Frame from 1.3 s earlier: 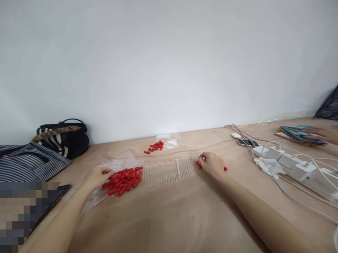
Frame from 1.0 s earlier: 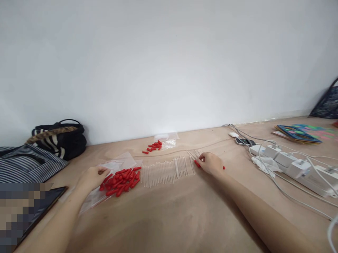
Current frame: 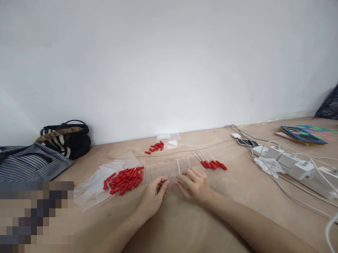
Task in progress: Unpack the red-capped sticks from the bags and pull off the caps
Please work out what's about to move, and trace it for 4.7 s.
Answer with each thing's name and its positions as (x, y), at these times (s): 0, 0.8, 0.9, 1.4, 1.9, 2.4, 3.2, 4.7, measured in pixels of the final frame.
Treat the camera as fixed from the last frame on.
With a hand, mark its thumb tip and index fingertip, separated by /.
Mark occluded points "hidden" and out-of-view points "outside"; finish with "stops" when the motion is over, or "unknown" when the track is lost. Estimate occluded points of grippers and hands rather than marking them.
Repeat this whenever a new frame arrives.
red rubber cap: (166, 182) (151, 195) (158, 192) (149, 184) (120, 182) hidden hidden hidden
clear glass stick: (180, 181) (198, 163) (194, 157) (189, 166) (191, 166) (191, 166) hidden hidden
red rubber cap: (204, 164) hidden hidden hidden hidden (204, 165) (202, 159) (151, 186)
clear glass stick: (197, 157) hidden hidden hidden hidden (197, 157) (194, 151) (192, 166)
left hand: (170, 182)/(170, 188) (159, 193)/(158, 199) (159, 193)/(159, 195) (150, 186)/(152, 182) (126, 180)/(126, 179) (145, 187)/(149, 188) (179, 195)/(183, 199) (150, 187)/(154, 185)
right hand: (176, 183)/(174, 181) (195, 165)/(191, 167) (198, 159)/(195, 161) (193, 161)/(193, 165) (195, 160)/(196, 164) (204, 159)/(205, 162) (199, 156)/(198, 158) (199, 156)/(197, 161)

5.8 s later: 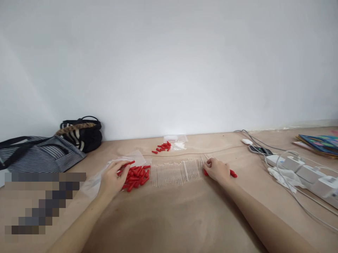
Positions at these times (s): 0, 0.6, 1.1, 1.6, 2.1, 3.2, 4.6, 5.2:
red rubber cap: (128, 164) (119, 172) hidden hidden hidden hidden hidden hidden
red rubber cap: (205, 172) (204, 171) (203, 171) (177, 186) (174, 188) (142, 169) hidden hidden
clear glass stick: (203, 162) (203, 163) (201, 160) (187, 184) (184, 187) (202, 169) (202, 170) hidden
red rubber cap: hidden hidden hidden (216, 169) (216, 169) hidden hidden (177, 182)
clear glass stick: hidden hidden hidden (210, 160) (210, 160) hidden (206, 160) (194, 174)
left hand: (129, 165)/(131, 163) (127, 164)/(127, 164) (183, 194)/(187, 196) (175, 188)/(179, 187) (173, 191)/(175, 190) (145, 167)/(145, 166) (164, 202)/(169, 205) (178, 188)/(179, 178)
right hand: (206, 165)/(208, 165) (208, 167)/(208, 165) (203, 165)/(198, 163) (186, 183)/(185, 183) (181, 187)/(183, 189) (205, 164)/(205, 167) (210, 161)/(211, 166) (184, 179)/(186, 178)

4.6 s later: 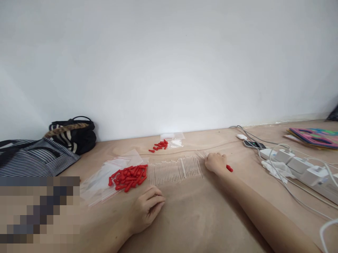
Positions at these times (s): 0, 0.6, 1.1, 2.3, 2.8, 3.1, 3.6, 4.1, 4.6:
red rubber cap: hidden (175, 180) (174, 184) (163, 185) (134, 167) hidden hidden hidden hidden
clear glass stick: (202, 157) (191, 171) (184, 184) (200, 165) (200, 165) (202, 166) hidden hidden hidden
red rubber cap: (217, 167) (217, 167) (217, 167) hidden hidden (210, 168) (206, 168) (187, 172) (167, 188)
clear glass stick: (210, 158) (210, 158) (210, 158) hidden hidden (205, 157) (203, 158) (191, 160) (184, 184)
left hand: (162, 201)/(167, 204) (176, 186)/(176, 176) (171, 185)/(176, 180) (157, 187)/(166, 183) (133, 166)/(138, 168) (143, 168)/(147, 167) (168, 204)/(174, 207) (175, 192)/(180, 183) (172, 188)/(173, 184)
right hand: (206, 158)/(208, 162) (181, 177)/(184, 176) (182, 185)/(180, 183) (201, 159)/(201, 161) (200, 159)/(200, 162) (207, 156)/(207, 158) (204, 164)/(207, 169) (187, 165)/(190, 163) (184, 187)/(184, 182)

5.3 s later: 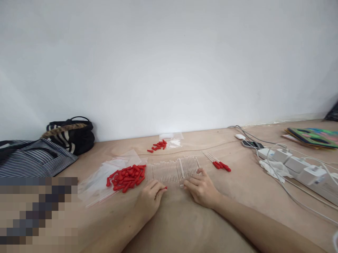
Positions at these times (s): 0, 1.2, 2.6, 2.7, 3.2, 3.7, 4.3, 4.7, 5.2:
red rubber cap: (164, 188) (116, 173) hidden hidden hidden hidden hidden hidden hidden
clear glass stick: (186, 185) (202, 166) hidden hidden hidden hidden hidden hidden hidden
red rubber cap: (217, 165) hidden (185, 175) (176, 183) (168, 189) (174, 194) (155, 183) (122, 172) (128, 178)
clear glass stick: (209, 157) hidden (193, 165) (189, 176) (180, 186) (185, 192) (198, 166) (201, 166) (202, 166)
left hand: (167, 188)/(166, 195) (124, 165)/(122, 166) (170, 200)/(175, 184) (169, 193)/(170, 175) (168, 191)/(172, 187) (170, 195)/(172, 199) (156, 184)/(160, 181) (127, 170)/(127, 165) (133, 176)/(132, 174)
right hand: (186, 186)/(185, 189) (207, 156)/(205, 158) (187, 169)/(187, 169) (180, 182)/(182, 180) (182, 191)/(179, 185) (181, 191)/(180, 194) (195, 164)/(192, 166) (203, 161)/(202, 166) (206, 158)/(204, 160)

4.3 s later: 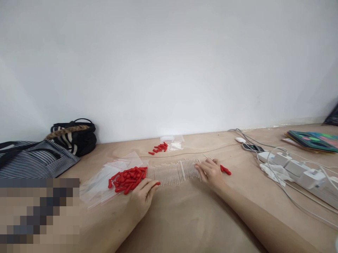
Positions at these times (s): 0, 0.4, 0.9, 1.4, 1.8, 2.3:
red rubber cap: (157, 183) (125, 172) (130, 179) hidden hidden hidden
left hand: (158, 185)/(162, 182) (130, 171)/(129, 166) (135, 177)/(134, 175) (176, 212)/(179, 216) (174, 207)/(177, 211) (173, 207)/(176, 210)
right hand: (196, 166)/(194, 168) (204, 163)/(203, 168) (207, 160)/(205, 162) (213, 161)/(215, 162) (211, 160)/(212, 162) (210, 160)/(211, 162)

